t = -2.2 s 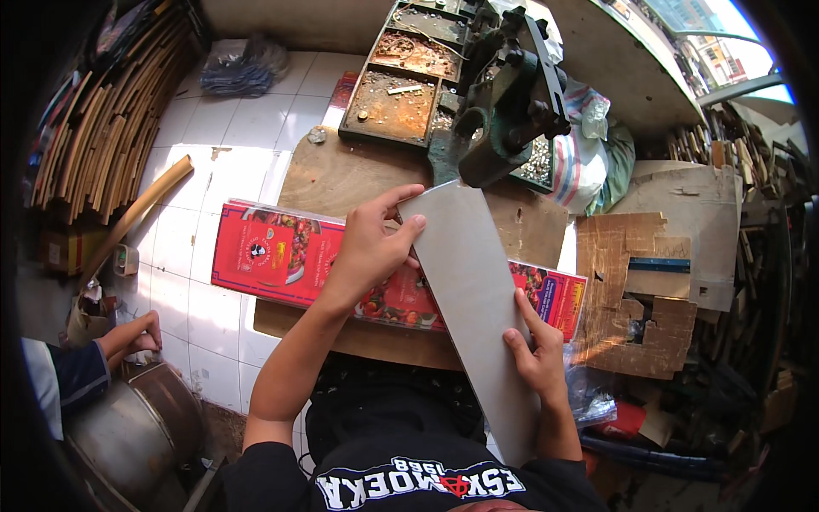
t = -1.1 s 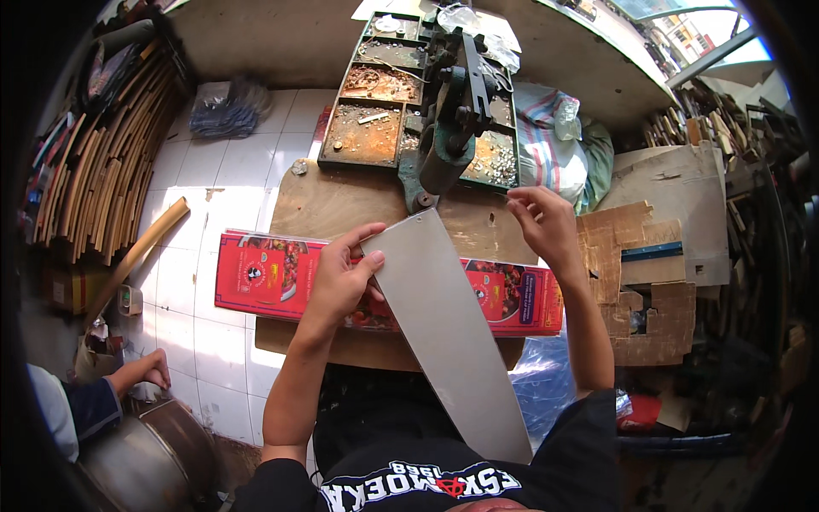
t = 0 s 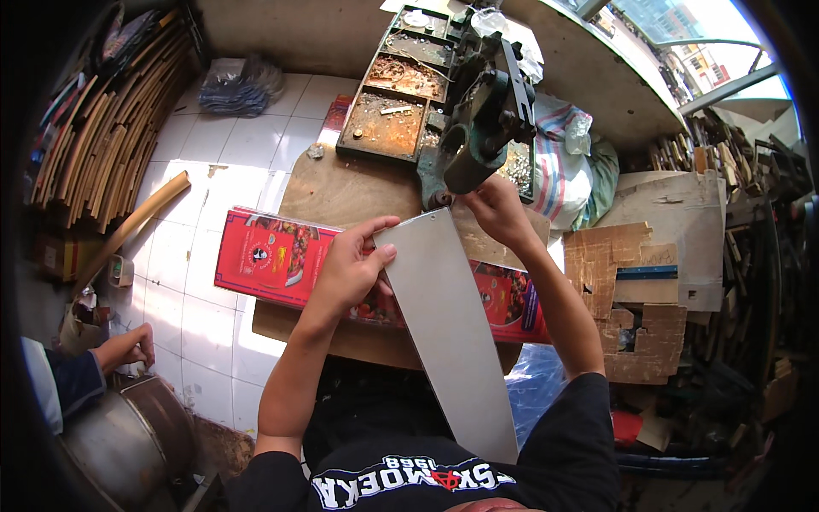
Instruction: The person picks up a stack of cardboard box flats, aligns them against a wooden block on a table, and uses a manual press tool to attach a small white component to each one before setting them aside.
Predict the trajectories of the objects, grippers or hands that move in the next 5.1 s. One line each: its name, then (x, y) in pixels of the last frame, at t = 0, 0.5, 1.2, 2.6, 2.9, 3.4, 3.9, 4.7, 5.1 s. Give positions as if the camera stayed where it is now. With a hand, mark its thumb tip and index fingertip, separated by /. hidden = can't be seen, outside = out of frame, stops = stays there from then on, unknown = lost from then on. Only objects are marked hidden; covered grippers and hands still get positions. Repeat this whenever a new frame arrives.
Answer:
long red printed card with grey back: (448, 320) (407, 335) (376, 343) (381, 339) (381, 340) (434, 325) (478, 311) (482, 296) (482, 295)
left hand: (394, 248)/(399, 222) (332, 272)/(334, 237) (299, 292)/(296, 254) (301, 284)/(300, 251) (300, 288)/(298, 253) (367, 251)/(371, 223) (436, 226)/(428, 200) (438, 222)/(430, 192) (438, 223)/(430, 193)
right hand: (460, 190)/(456, 183) (486, 227)/(482, 218) (461, 255)/(442, 252) (449, 211)/(448, 208) (452, 202)/(453, 198) (497, 306)/(479, 279) (500, 336)/(521, 290) (506, 322)/(522, 281) (505, 324)/(521, 282)

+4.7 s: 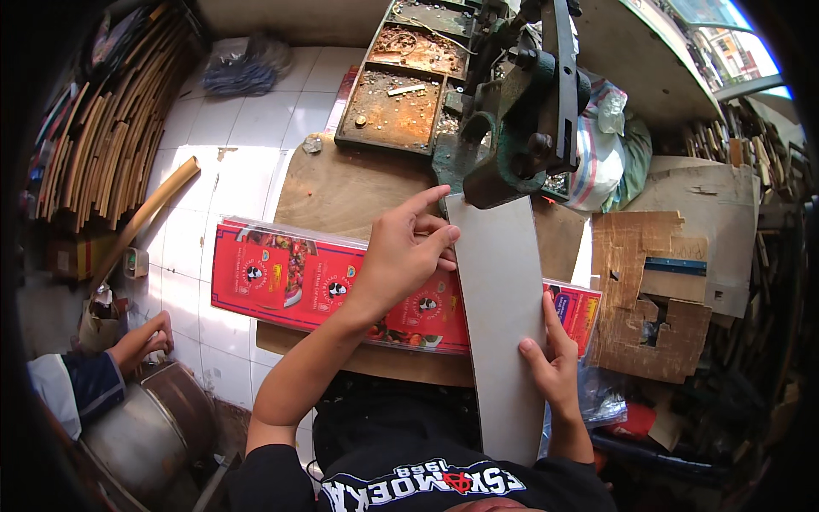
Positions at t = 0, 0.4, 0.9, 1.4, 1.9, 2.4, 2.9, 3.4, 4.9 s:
long red printed card with grey back: (503, 314) (502, 313) (504, 314) (503, 316) (502, 316) (503, 320) (517, 366) (554, 406) (460, 223)
left hand: (455, 230)/(447, 190) (455, 231)/(447, 191) (455, 230)/(446, 193) (454, 229)/(448, 192) (454, 230)/(448, 194) (454, 229)/(448, 193) (461, 277)/(462, 240) (383, 325)/(422, 264) (256, 192)/(260, 173)
right hand: (527, 340)/(548, 293) (526, 341)/(547, 294) (525, 342)/(544, 295) (525, 341)/(544, 294) (526, 341)/(545, 294) (524, 341)/(548, 293) (538, 381)/(565, 336) (569, 404)/(556, 405) (620, 268)/(638, 256)

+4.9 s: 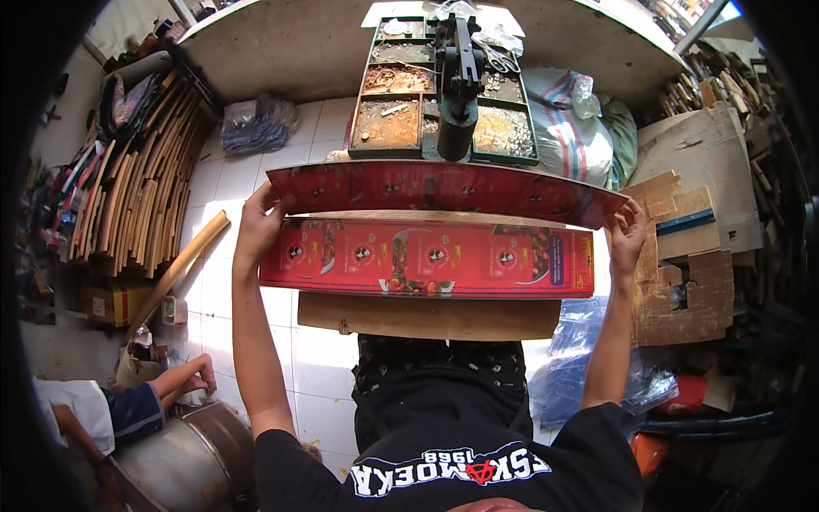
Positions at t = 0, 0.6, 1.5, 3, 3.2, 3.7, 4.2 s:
long red printed card with grey back: (448, 188) (446, 198) (446, 198) (469, 196) (467, 199) (458, 198) (441, 219)
stack of long red printed cards: (429, 259) (431, 261) (433, 295) (423, 294) stops
left hand: (292, 195)/(294, 184) (272, 214)/(276, 210) (279, 254)/(277, 240) (284, 188)/(292, 190) (281, 187)/(289, 189) (275, 181)/(283, 186) (287, 197)/(288, 198)
right hand: (609, 213)/(622, 198) (604, 242)/(595, 234) (589, 280)/(587, 264) (648, 219)/(651, 206) (660, 229)/(659, 213) (643, 223)/(639, 210) (593, 225)/(588, 216)

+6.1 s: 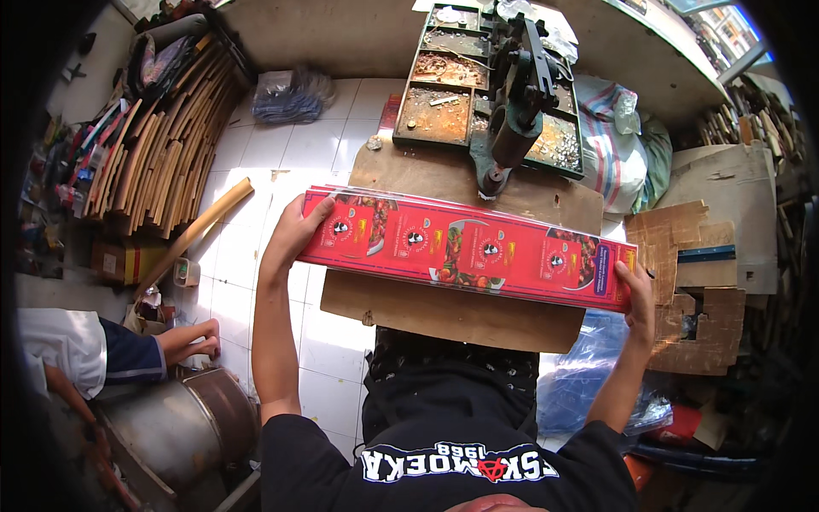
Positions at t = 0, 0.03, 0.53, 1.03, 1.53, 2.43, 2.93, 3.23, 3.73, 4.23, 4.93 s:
stack of long red printed cards: (466, 248) (461, 253) (470, 258) (512, 303) (577, 298) (445, 252) (451, 241) (458, 241) (471, 252) (471, 253) (477, 239)
left hand: (332, 197)/(330, 199) (329, 201)/(327, 203) (315, 206)/(318, 202) (321, 304)/(318, 261) (443, 360)/(427, 311) (228, 268)/(260, 226) (322, 225)/(326, 216) (320, 225)/(324, 218) (311, 230)/(313, 222) (305, 233)/(288, 215) (270, 288)/(279, 250)
right hand: (621, 263)/(614, 256) (619, 265)/(612, 258) (617, 270)/(621, 260) (674, 269)/(668, 251) (721, 323)/(682, 257) (426, 237)/(419, 206) (427, 230)/(424, 211) (452, 245)/(450, 206) (613, 271)/(624, 263) (613, 274)/(629, 267) (639, 315)/(642, 303)

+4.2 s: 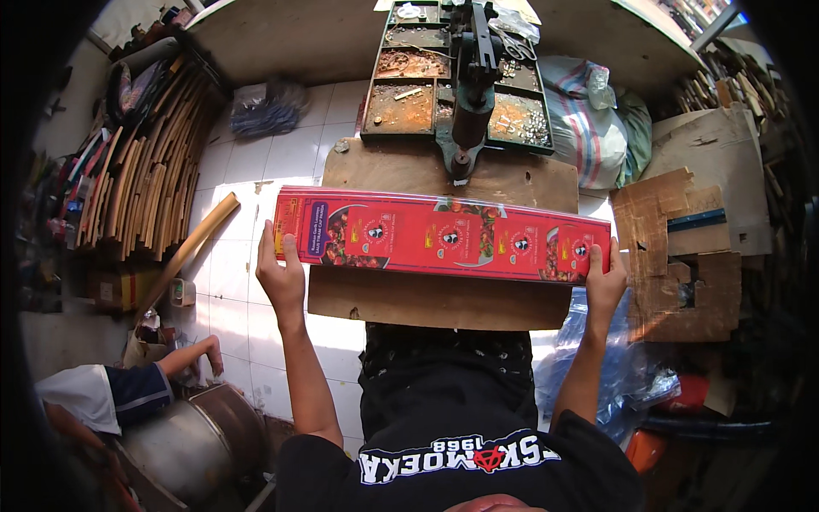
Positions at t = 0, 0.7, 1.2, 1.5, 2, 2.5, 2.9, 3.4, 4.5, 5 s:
long red printed card with grey back: hidden (442, 270) (437, 297) (442, 341) (434, 276) (445, 267) (443, 266) (443, 266) (477, 263) (494, 254)
left hand: (285, 236)/(268, 220) (252, 289)/(260, 253) (350, 299)/(339, 263) (343, 309)/(360, 292) (383, 269)/(382, 241) (393, 245)/(389, 227) (395, 248)/(392, 230) (394, 245)/(392, 228) (410, 217)/(389, 191) (435, 208)/(421, 182)
right hand: (596, 245)/(612, 237) (628, 283)/(630, 271) (597, 275)/(594, 251) (513, 349)/(490, 362) (526, 288)/(526, 282) (532, 128)/(534, 124) (515, 124)/(516, 122) (476, 160)/(479, 154) (535, 296)/(531, 258) (549, 289)/(547, 255)

